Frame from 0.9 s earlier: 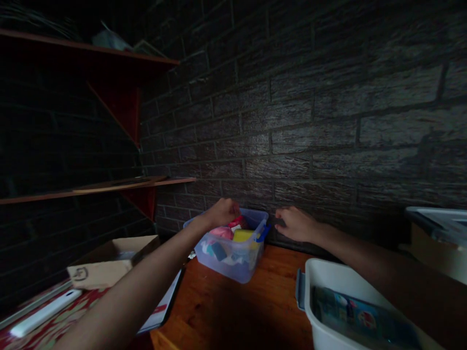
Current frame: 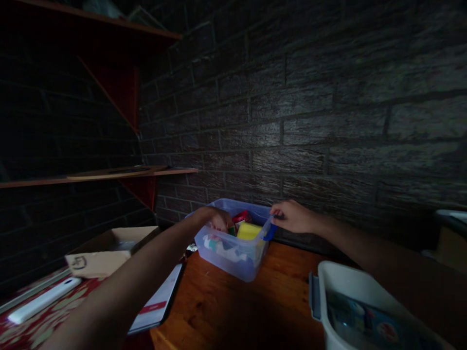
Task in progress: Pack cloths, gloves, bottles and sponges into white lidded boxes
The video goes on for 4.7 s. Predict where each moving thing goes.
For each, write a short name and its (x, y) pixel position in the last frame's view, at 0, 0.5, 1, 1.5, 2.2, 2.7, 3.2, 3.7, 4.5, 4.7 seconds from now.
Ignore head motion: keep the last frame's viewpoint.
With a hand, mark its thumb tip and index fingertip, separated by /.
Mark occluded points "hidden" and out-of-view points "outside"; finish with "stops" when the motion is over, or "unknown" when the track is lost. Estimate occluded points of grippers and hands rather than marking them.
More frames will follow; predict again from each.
green and yellow sponge: hidden (331, 221) (450, 239) (458, 257) (465, 253) outside outside outside outside outside
right hand: (273, 220)/(271, 218) (368, 234)/(348, 203) outside/(441, 224) outside/(446, 233) outside/(454, 229) (466, 262)/(444, 246) outside/(442, 240) outside/(460, 230) outside/(463, 247) outside/(464, 237)

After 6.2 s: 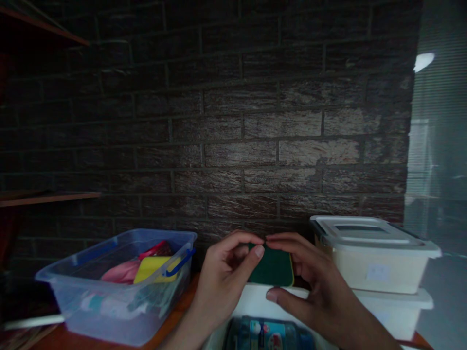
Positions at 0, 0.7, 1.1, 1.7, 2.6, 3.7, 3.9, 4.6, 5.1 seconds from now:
green and yellow sponge: (271, 265) (275, 261) (277, 262) (273, 255) (276, 262) (283, 276) (287, 279) (272, 248) (279, 244)
left hand: (264, 254)/(266, 247) (275, 276)/(276, 251) (276, 276)/(278, 247) (273, 271)/(271, 236) (275, 261)/(273, 246) (281, 277)/(275, 244) (275, 261)/(279, 249) (261, 244)/(268, 233) (267, 248)/(273, 240)
right hand: (275, 293)/(271, 246) (283, 284)/(273, 264) (282, 277)/(280, 248) (286, 284)/(279, 238) (285, 272)/(275, 249) (309, 298)/(282, 252) (313, 296)/(285, 253) (292, 272)/(287, 231) (289, 253)/(287, 249)

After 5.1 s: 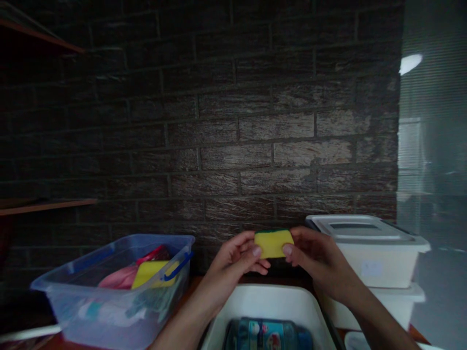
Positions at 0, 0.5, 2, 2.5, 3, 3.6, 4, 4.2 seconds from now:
green and yellow sponge: (274, 244) (269, 255) (266, 334) outside outside outside outside outside
left hand: (262, 248)/(268, 240) (257, 238)/(259, 268) outside/(266, 327) outside outside outside outside outside
right hand: (284, 253)/(282, 248) (276, 271)/(270, 247) outside/(264, 324) outside outside/(275, 348) outside stops

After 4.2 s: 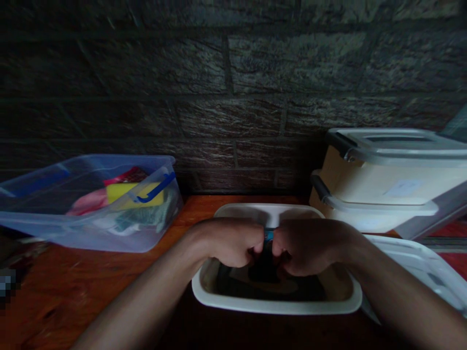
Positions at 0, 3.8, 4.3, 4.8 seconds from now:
light grey box lid with handle: (416, 274) (431, 298) outside hidden
left hand: (245, 260)/(252, 272) outside unknown
right hand: (289, 272)/(289, 274) outside/(451, 334) unknown

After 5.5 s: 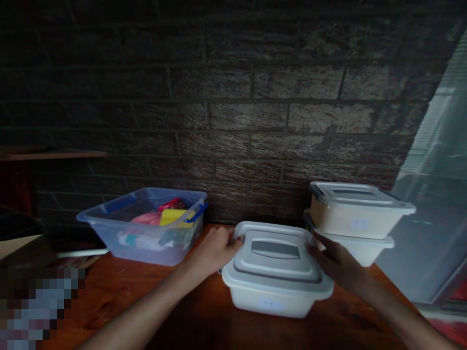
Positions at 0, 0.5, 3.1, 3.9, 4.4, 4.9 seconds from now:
left hand: (242, 238)/(240, 248) (240, 244)/(237, 250) (240, 239)/(245, 233) (239, 243)/(242, 232) unknown

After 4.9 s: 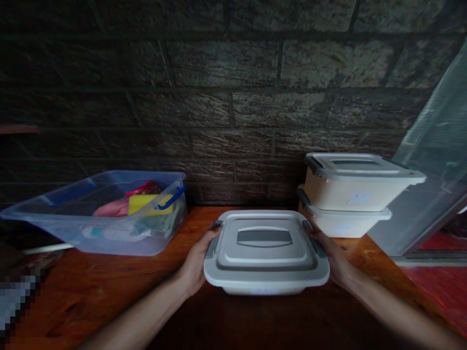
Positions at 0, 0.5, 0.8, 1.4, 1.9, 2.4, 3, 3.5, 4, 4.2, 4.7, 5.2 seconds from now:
white plastic box with grey latches: (265, 266) (264, 269) (265, 270) (268, 273) (267, 274) (300, 290) (403, 300) (414, 296) (421, 299) (420, 297) stops
light grey box lid with handle: (264, 242) (265, 241) (265, 240) (266, 241) (265, 241) (295, 252) (381, 259) (388, 256) (391, 257) (390, 257) (381, 254) (381, 254)
left hand: (224, 232)/(227, 229) (224, 231)/(228, 227) (222, 229)/(228, 223) (223, 295)/(212, 234) (230, 281)/(218, 229) (260, 297)/(239, 236) (359, 308)/(323, 240) (368, 303)/(334, 241) (372, 304)/(339, 242) (369, 305)/(336, 242) (311, 286)/(308, 250) (298, 178)/(293, 185)
right hand: (308, 229)/(300, 217) (308, 229)/(298, 220) (312, 228)/(299, 218) (321, 275)/(320, 227) (318, 294)/(309, 229) (353, 308)/(338, 241) (465, 324)/(439, 255) outside/(442, 253) outside/(448, 257) outside/(447, 256) outside (449, 183)/(430, 187)

